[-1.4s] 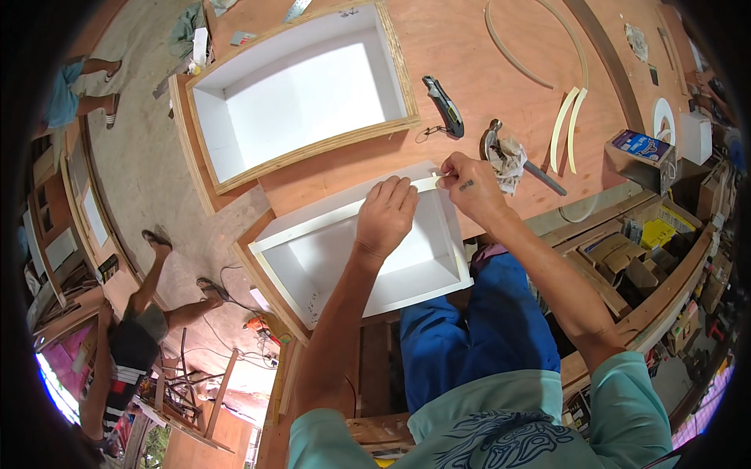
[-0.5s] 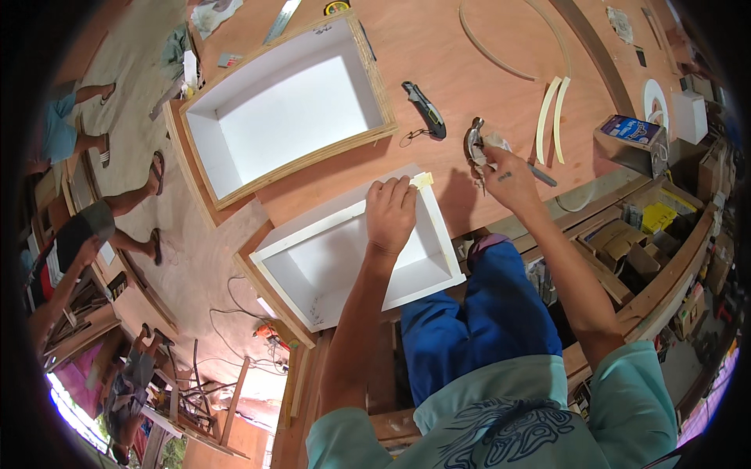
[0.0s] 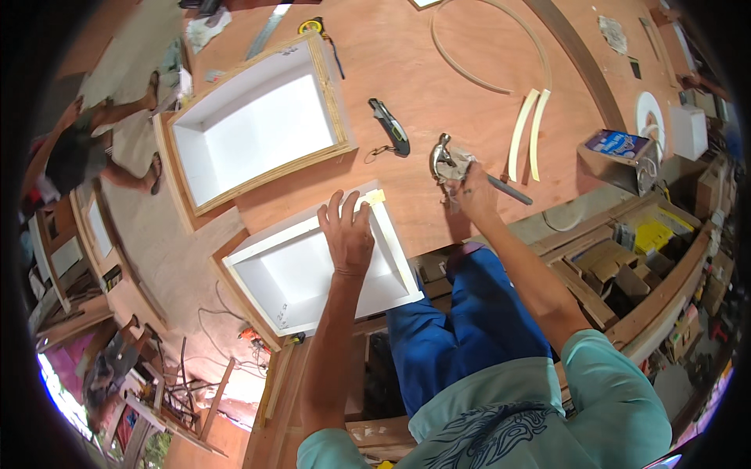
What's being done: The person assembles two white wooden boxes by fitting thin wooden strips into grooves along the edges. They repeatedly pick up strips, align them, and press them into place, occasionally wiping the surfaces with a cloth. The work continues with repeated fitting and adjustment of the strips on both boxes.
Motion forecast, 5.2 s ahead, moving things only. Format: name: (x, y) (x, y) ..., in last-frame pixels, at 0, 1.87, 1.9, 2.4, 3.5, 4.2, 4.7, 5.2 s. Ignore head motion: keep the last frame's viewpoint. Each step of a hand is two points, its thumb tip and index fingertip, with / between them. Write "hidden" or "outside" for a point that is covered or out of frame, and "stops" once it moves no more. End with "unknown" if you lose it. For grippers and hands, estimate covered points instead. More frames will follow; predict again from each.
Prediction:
crumpled off-white cloth: (456, 171) (278, 236) (272, 239) (279, 232) (270, 241) (250, 246) (327, 210) (287, 224)
left hand: (366, 213)/(367, 204) (255, 283)/(268, 282) (254, 282)/(268, 280) (259, 277)/(271, 277) (245, 284)/(259, 284) (250, 281)/(266, 283) (245, 289)/(262, 290) (243, 288)/(256, 289)
right hand: (458, 183)/(473, 171) (299, 220)/(282, 217) (291, 223)/(276, 219) (295, 220)/(285, 214) (292, 234)/(275, 232) (269, 244)/(260, 239) (349, 221)/(338, 214) (310, 235)/(303, 224)

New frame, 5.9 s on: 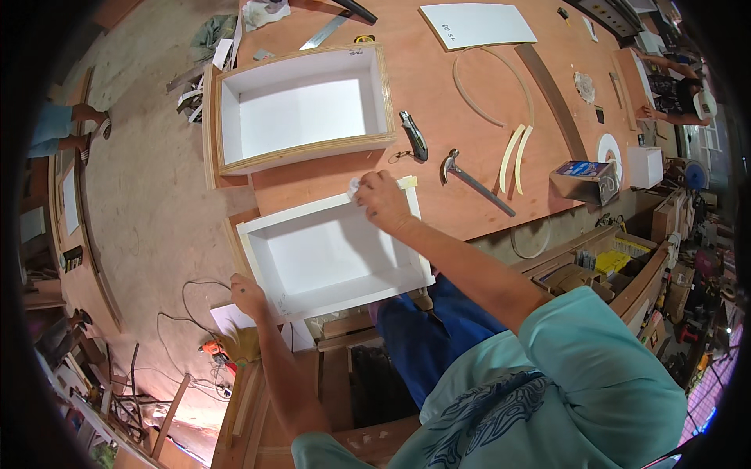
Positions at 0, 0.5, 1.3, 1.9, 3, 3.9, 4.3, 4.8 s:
crumpled off-white cloth: (357, 189) (337, 184) (347, 195) (408, 184) (416, 257) (458, 214) (398, 238) (487, 192)
left hand: (240, 278)/(244, 282) (240, 272)/(250, 277) (239, 275)/(253, 281) (239, 273)/(252, 277) (226, 270)/(242, 278) (466, 229)/(457, 218) (406, 220)/(396, 224) (468, 316)/(472, 276)
right hand: (373, 204)/(363, 201) (349, 194)/(349, 189) (358, 208)/(354, 205) (410, 189)/(409, 187) (419, 260)/(421, 256) (468, 211)/(446, 216) (480, 284)/(448, 250) (486, 170)/(475, 179)

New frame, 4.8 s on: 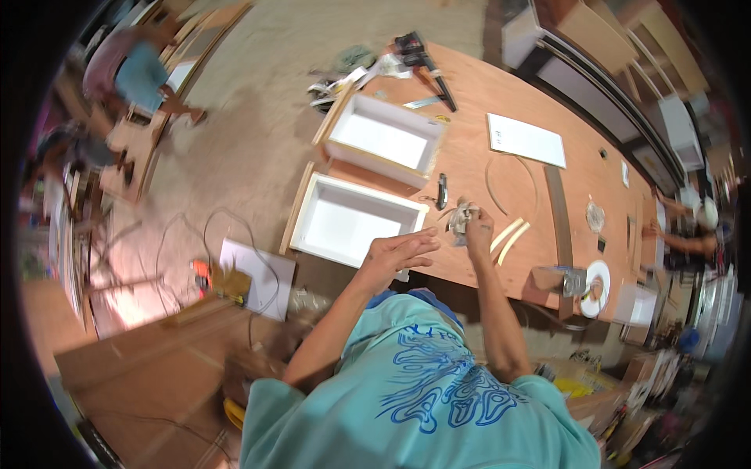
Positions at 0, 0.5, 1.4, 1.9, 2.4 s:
crumpled off-white cloth: (461, 220) (425, 240) (442, 230) (495, 265) (442, 277)
left hand: (418, 239)/(429, 233) (428, 245)/(433, 237) (440, 214)/(435, 222) (487, 238)/(496, 243) (440, 255)/(442, 258)
right hand: (465, 205)/(458, 211) (438, 246)/(441, 229) (463, 268)/(432, 251) (514, 264)/(512, 241) (489, 282)/(487, 287)

